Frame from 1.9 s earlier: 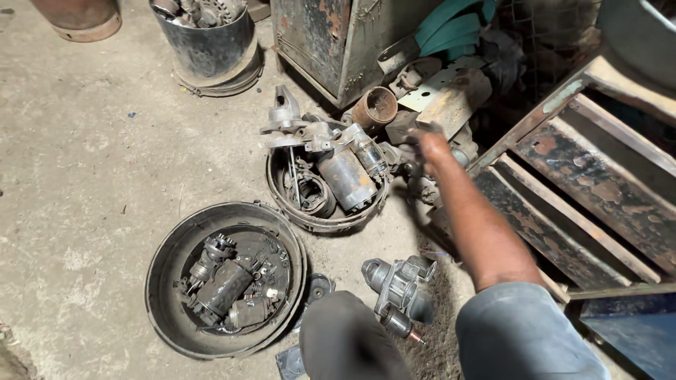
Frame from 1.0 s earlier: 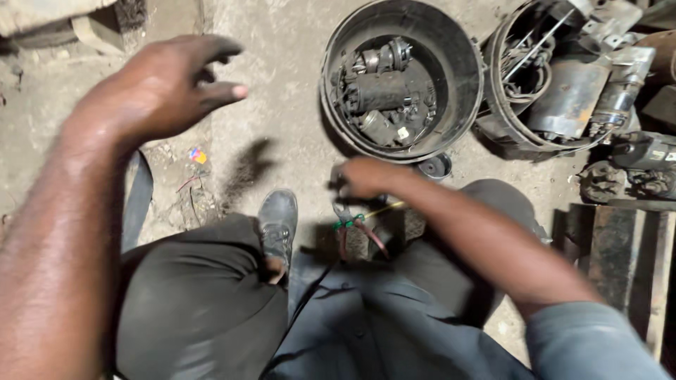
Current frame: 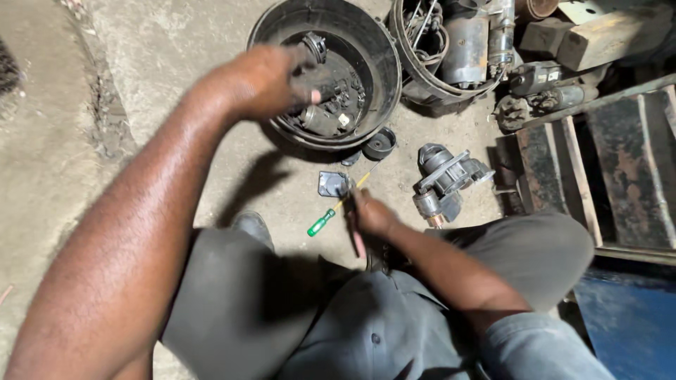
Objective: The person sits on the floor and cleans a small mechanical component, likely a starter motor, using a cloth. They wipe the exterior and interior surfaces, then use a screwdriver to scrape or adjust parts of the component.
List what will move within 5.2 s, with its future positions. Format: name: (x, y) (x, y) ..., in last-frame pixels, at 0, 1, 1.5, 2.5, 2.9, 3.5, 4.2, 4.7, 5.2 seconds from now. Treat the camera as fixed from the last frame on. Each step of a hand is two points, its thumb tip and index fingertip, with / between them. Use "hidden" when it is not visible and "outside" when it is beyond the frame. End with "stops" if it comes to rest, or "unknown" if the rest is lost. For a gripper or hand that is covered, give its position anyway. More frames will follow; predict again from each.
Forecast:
red-handled pliers: (354, 220) (443, 179) stops
round metal motor end cap: (379, 142) (379, 142) (379, 142) (379, 142) (379, 142) (379, 142) (379, 142) (394, 133) (399, 147)
small shiny metal ring plate: (350, 158) (350, 158) (350, 158) (350, 158) (350, 158) (352, 163) (356, 169) (363, 168) (363, 168)
flat square grey plate: (333, 184) (367, 143) outside hidden hidden hidden hidden hidden hidden
left hand: (317, 102)/(313, 66) (283, 85)/(264, 67) (262, 129)/(249, 112) (242, 119)/(228, 92) (250, 128)/(239, 101) (368, 162)/(368, 151) (367, 184)/(363, 177) (397, 150)/(405, 131) (402, 143)/(404, 140)
right hand: (354, 217)/(354, 186) (394, 156)/(384, 136) outside (407, 206)/(397, 177) (401, 210)/(396, 189) (391, 191)/(389, 177) (394, 190)/(387, 164) (407, 211)/(409, 196) (408, 201)/(410, 196)

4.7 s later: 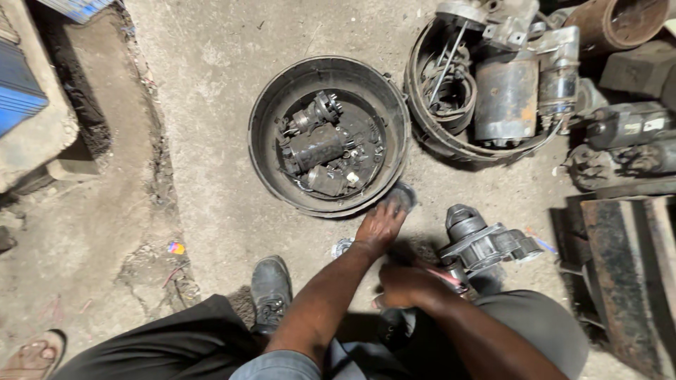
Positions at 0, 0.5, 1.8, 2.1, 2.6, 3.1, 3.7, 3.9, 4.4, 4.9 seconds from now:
green-handled screwdriver with yellow shaft: (357, 249) (357, 249) (357, 249) (349, 253) (354, 238) (384, 229) (367, 231) (341, 222) (232, 314) (294, 325)
round metal motor end cap: (400, 197) (401, 216) (393, 192) (391, 184) (408, 172) (423, 172) (448, 184) (481, 180) (471, 203) (449, 210)
left hand: (390, 225)/(400, 205) (390, 221)/(394, 217) (355, 222)/(342, 226) (322, 278)/(320, 275) (319, 269)/(321, 264) (391, 235)/(384, 226) (382, 208)/(384, 216) (382, 198)/(384, 198) (356, 366)/(379, 351) (364, 360)/(371, 344)
right hand: (378, 306)/(390, 284) (377, 297)/(388, 285) (426, 176)/(390, 164) (424, 168)/(400, 154) (448, 165)/(404, 146) (468, 164)/(411, 147) (515, 180)/(454, 150) (572, 198)/(503, 143) (585, 259)/(500, 185) (536, 249)/(456, 194)

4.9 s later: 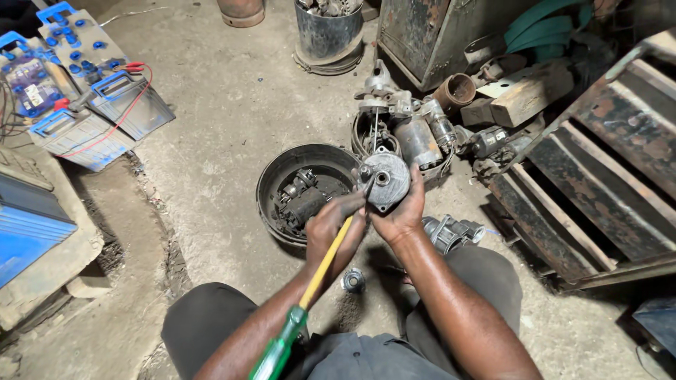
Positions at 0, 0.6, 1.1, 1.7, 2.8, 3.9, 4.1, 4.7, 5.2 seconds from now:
green-handled screwdriver with yellow shaft: (320, 272) (316, 277) (328, 292) (324, 283) (329, 303) (316, 286) (332, 300) (318, 295) (333, 317)
round metal motor end cap: (384, 179) (387, 176) (390, 172) (378, 182) (383, 170) (390, 169) stops
left hand: (361, 216)/(360, 205) (357, 220)/(357, 209) (368, 215)/(368, 203) (358, 210)/(359, 199) (373, 219)/(377, 210) (374, 221)/(377, 211) (371, 217)/(374, 208) (371, 225)/(373, 214) (368, 230)/(372, 219)
right hand: (418, 164)/(378, 155) (422, 163)/(380, 151) (425, 161)/(379, 146) (411, 160)/(380, 147) (412, 155)/(397, 136) (428, 152)/(393, 138) (431, 153)/(390, 140) stops

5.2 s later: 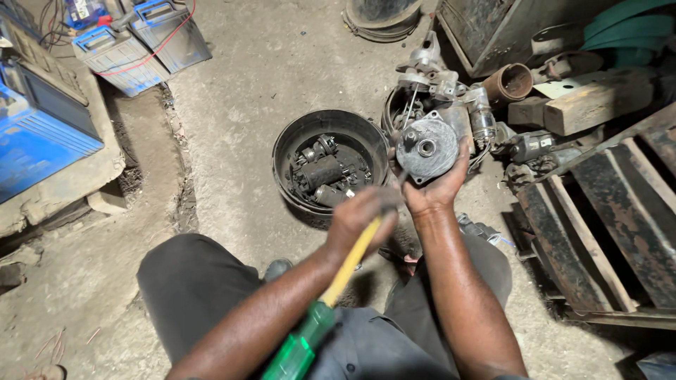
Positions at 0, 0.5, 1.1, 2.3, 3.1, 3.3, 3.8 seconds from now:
green-handled screwdriver with yellow shaft: (340, 280) (290, 224) (310, 246) (362, 266) (358, 274) (358, 262) (339, 277)
left hand: (391, 203)/(397, 193) (374, 182)/(377, 173) (387, 183)/(384, 178) (395, 203)/(390, 191) (393, 201)/(388, 191) (390, 203)/(386, 192) (383, 202)/(378, 195)
right hand: (473, 138)/(428, 117) (478, 135)/(427, 115) (476, 139)/(416, 118) (471, 142)/(415, 121) (470, 139)/(413, 122) (467, 140)/(410, 125) (470, 140)/(415, 121)

